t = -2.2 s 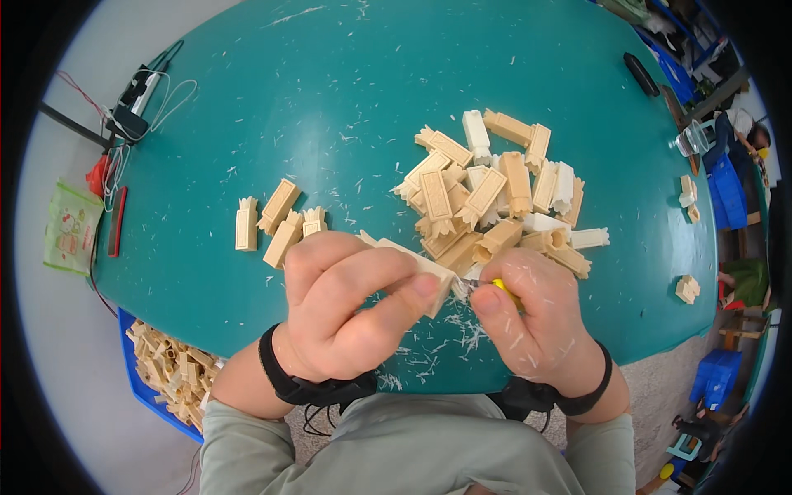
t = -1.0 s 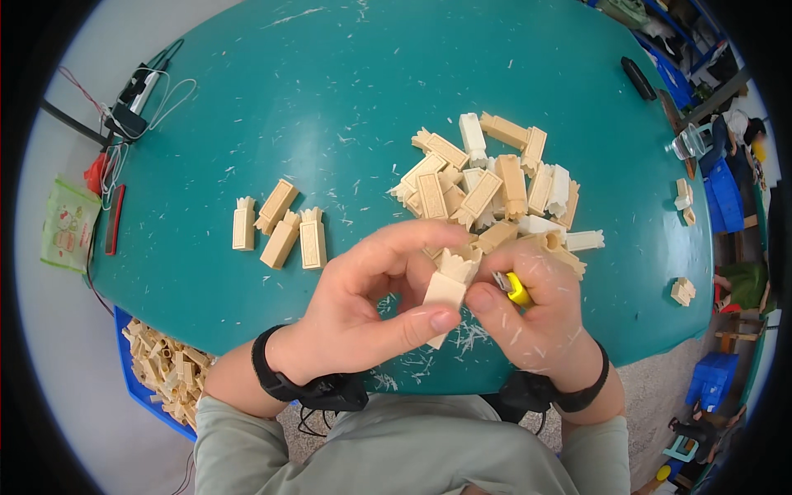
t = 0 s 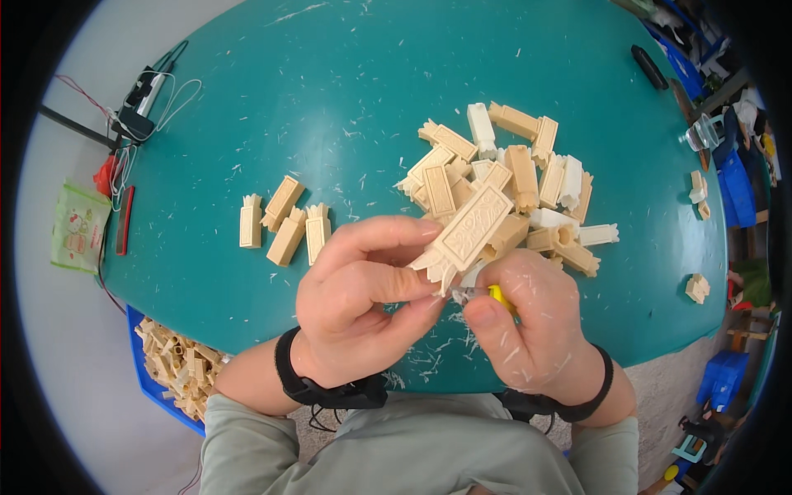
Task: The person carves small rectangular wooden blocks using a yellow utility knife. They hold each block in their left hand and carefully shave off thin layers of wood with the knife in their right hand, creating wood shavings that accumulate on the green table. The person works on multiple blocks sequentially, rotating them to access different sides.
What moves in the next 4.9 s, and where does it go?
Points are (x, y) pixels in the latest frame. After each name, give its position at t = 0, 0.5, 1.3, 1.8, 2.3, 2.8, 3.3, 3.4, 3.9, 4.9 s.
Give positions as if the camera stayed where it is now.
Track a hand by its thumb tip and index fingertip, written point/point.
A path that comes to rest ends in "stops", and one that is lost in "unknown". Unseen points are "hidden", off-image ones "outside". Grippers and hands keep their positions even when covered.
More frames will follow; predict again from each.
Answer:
yellow utility knife: (496, 295) (493, 296) (500, 287) (538, 235) (523, 247) (532, 269) (500, 292) (497, 293) (498, 289) (577, 263)
cream carved block: (465, 236) (458, 233) (455, 237) (393, 230) (342, 224) stops
tan carved block: (438, 193) (438, 193) (438, 193) (438, 193) (468, 227) (465, 284) (469, 231) (470, 233) (461, 231) (491, 263)
left hand: (438, 286)/(426, 281) (433, 286)/(421, 280) (426, 291)/(415, 289) (350, 216)/(358, 198) (452, 264)/(453, 198) (450, 294)/(440, 233) (442, 280)/(433, 271) (443, 282)/(431, 275) (430, 282)/(419, 285) (458, 316)/(437, 299)
right hand: (457, 311)/(486, 296) (451, 314)/(486, 297) (456, 300)/(494, 287) (528, 244)/(531, 254) (516, 259)/(517, 260) (501, 283)/(512, 274) (462, 311)/(489, 295) (460, 312)/(491, 299) (452, 306)/(494, 291) (520, 256)/(521, 225)

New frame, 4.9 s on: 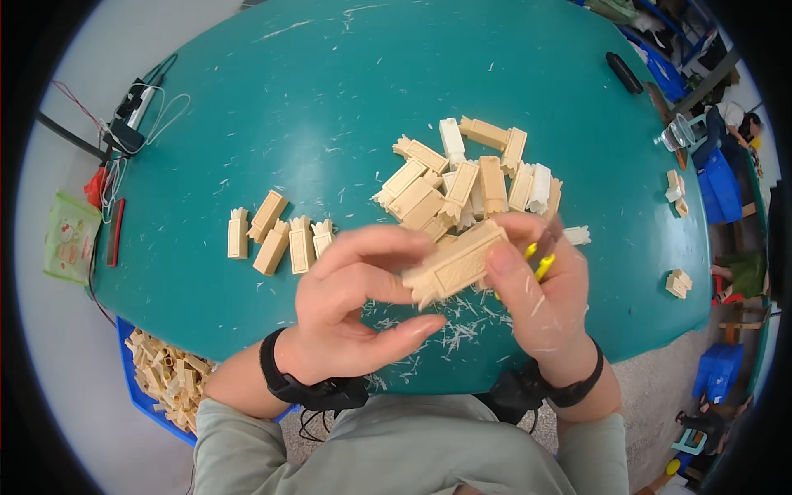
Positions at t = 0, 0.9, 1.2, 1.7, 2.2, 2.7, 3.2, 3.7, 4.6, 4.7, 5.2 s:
yellow utility knife: (540, 261) (472, 290) (469, 291) (473, 287) (479, 269) (475, 294) (481, 279) (478, 273) (493, 229) stops
tan carved block: (455, 264) (393, 278) (394, 284) (401, 292) (394, 267) (397, 282) (404, 291) (398, 278) (358, 262) (352, 260) (332, 252)
tan carved block: (436, 255) (436, 255) (436, 255) (436, 255) (436, 255) (436, 255) (436, 255) (436, 255) (436, 255) (436, 255) (422, 267)
left hand: (429, 315)/(407, 298) (417, 298)/(387, 251) (416, 303)/(386, 260) (416, 309)/(395, 270) (426, 311)/(413, 236) (420, 316)/(390, 254) (416, 325)/(399, 274) (412, 304)/(387, 256) (372, 263)/(381, 248) (359, 243)/(366, 228) (436, 276)/(445, 250)
right hand: (484, 256)/(486, 229) (437, 302)/(460, 290) (432, 304)/(464, 294) (435, 298)/(473, 291) (453, 280)/(470, 280) (435, 313)/(468, 297) (445, 286)/(476, 277) (451, 285)/(474, 289) (490, 235)/(499, 258) stops

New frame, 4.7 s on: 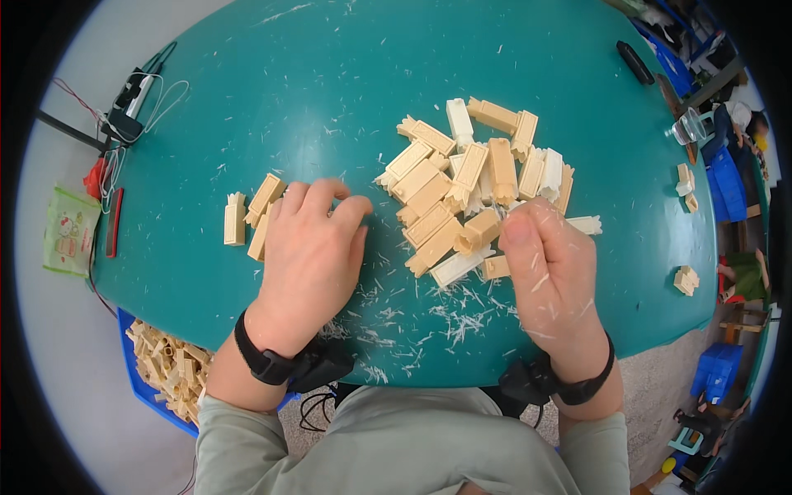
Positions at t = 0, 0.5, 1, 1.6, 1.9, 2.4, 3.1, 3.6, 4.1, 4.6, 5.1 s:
yellow utility knife: (506, 215) (508, 213) (531, 253) (526, 286) (515, 286) (490, 270) (484, 277) (485, 285) (496, 253) (486, 292) (494, 272)
tan carved block: (352, 247) (330, 238) stops
tan carved block: (434, 247) (428, 255) (446, 249) (421, 268) (408, 271) (390, 268) (393, 262) (397, 274) (445, 348) (388, 276) (397, 297)
left hand: (360, 229)/(368, 213) (441, 264)/(451, 237) (403, 270)/(427, 210) (434, 299)/(444, 234) (434, 307)/(433, 243) (427, 296)/(397, 239) (422, 291)/(388, 240) (420, 303)/(391, 254) (449, 360)/(447, 334) (416, 312)/(394, 258) (418, 330)/(406, 275)
right hand: (502, 221)/(512, 246) (508, 221)/(511, 243) (477, 258)/(493, 220) (459, 294)/(467, 236) (453, 300)/(465, 246) (457, 282)/(480, 273) (443, 289)/(475, 278) (439, 299)/(476, 285) (455, 267)/(485, 259) (443, 308)/(477, 294) (450, 285)/(483, 277)

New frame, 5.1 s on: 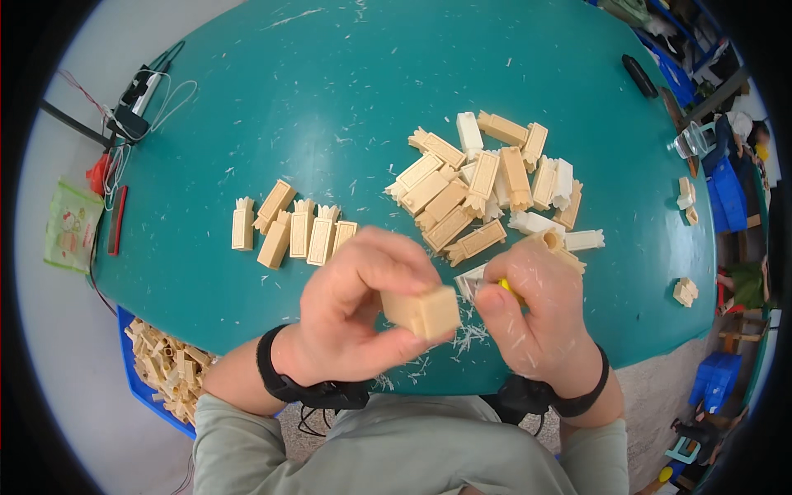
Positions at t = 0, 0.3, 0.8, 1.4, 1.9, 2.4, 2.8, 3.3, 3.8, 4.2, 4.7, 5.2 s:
yellow utility knife: (505, 286) (496, 303) (498, 299) (502, 275) (502, 295) (505, 292) (512, 274) (494, 285) (510, 281) (521, 290) (518, 291) (495, 298)
tan carved block: (421, 311) (408, 291) (412, 289) (417, 291) (418, 283) (426, 303) (428, 299) (424, 284) (394, 249) (453, 289) (427, 262) (468, 248)
left hand: (431, 340)/(423, 288) (425, 319)/(407, 267) (427, 314)/(409, 268) (450, 336)/(439, 260) (426, 315)/(412, 242) (421, 339)/(420, 282) (438, 340)/(434, 262) (424, 291)/(422, 277) (416, 278)/(393, 239) (442, 314)/(442, 207) (435, 290)/(401, 238) (432, 294)/(429, 275)
right hand: (462, 298)/(493, 290) (453, 320)/(485, 305) (455, 310)/(488, 297) (475, 286)/(492, 287) (463, 313)/(490, 299) (461, 307)/(494, 292) (482, 286)/(501, 285) (458, 292)/(485, 291) (466, 288)/(490, 285) (474, 296)/(498, 284) (477, 311)/(499, 293) (459, 313)/(486, 304)

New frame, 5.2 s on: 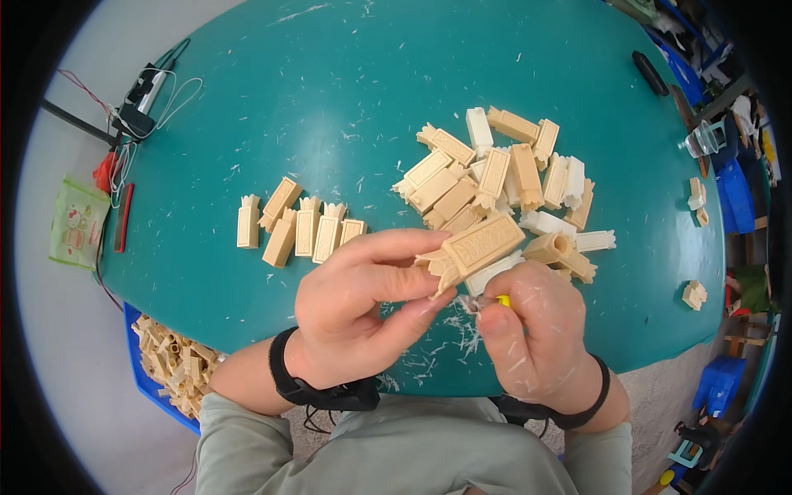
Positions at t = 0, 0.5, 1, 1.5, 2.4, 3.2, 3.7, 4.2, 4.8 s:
yellow utility knife: (502, 301) (498, 304) (494, 307) (501, 301) (569, 240) (530, 301) (539, 308) (546, 304) (501, 305)
tan carved block: (474, 250) (464, 240) (463, 245) (468, 254) (333, 244) stops
white carved block: (493, 272) (493, 272) (493, 272) (493, 272) (495, 270) (458, 281) (467, 272) (474, 269) (471, 242)
left hand: (438, 295)/(434, 277) (432, 293)/(430, 284) (430, 298)/(426, 288) (429, 301)/(424, 290) (463, 295)/(482, 273) (461, 310)/(454, 222) (441, 304)/(426, 231) (438, 304)/(434, 269) (441, 304)/(439, 288)

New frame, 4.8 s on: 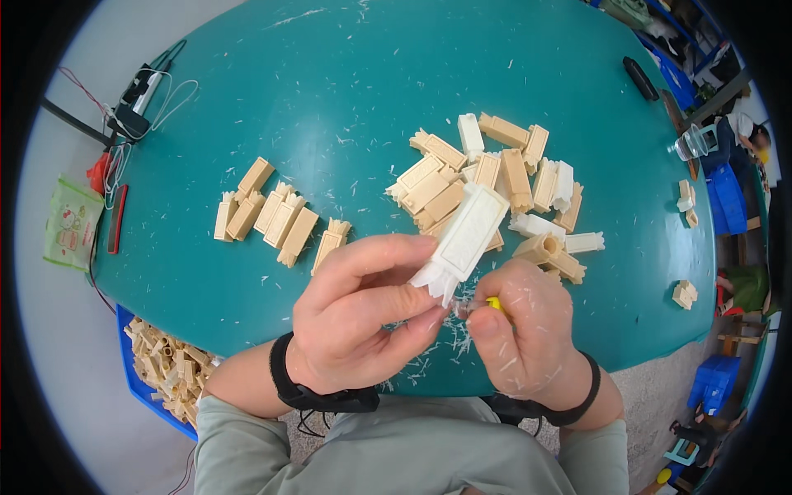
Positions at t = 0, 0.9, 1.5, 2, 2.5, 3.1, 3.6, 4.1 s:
yellow utility knife: (493, 303) (493, 297) (517, 283) (565, 281) (523, 308) (502, 306) (498, 309) (496, 310)
white carved block: (464, 241) (452, 235) (459, 243) (478, 257) (445, 280) (410, 288) (410, 297) (410, 301)
left hand: (435, 303)/(433, 286) (431, 301)/(427, 285) (429, 301)/(423, 287) (435, 300)/(435, 276) (440, 320)/(463, 243) (437, 315)/(405, 260) (439, 314)/(400, 274) (439, 318)/(399, 279)
right hand: (457, 317)/(483, 305) (448, 304)/(487, 294) (477, 301)/(500, 286) (506, 269)/(516, 243) (468, 309)/(478, 257) (460, 322)/(487, 301) (453, 324)/(486, 305) (451, 325)/(487, 305)

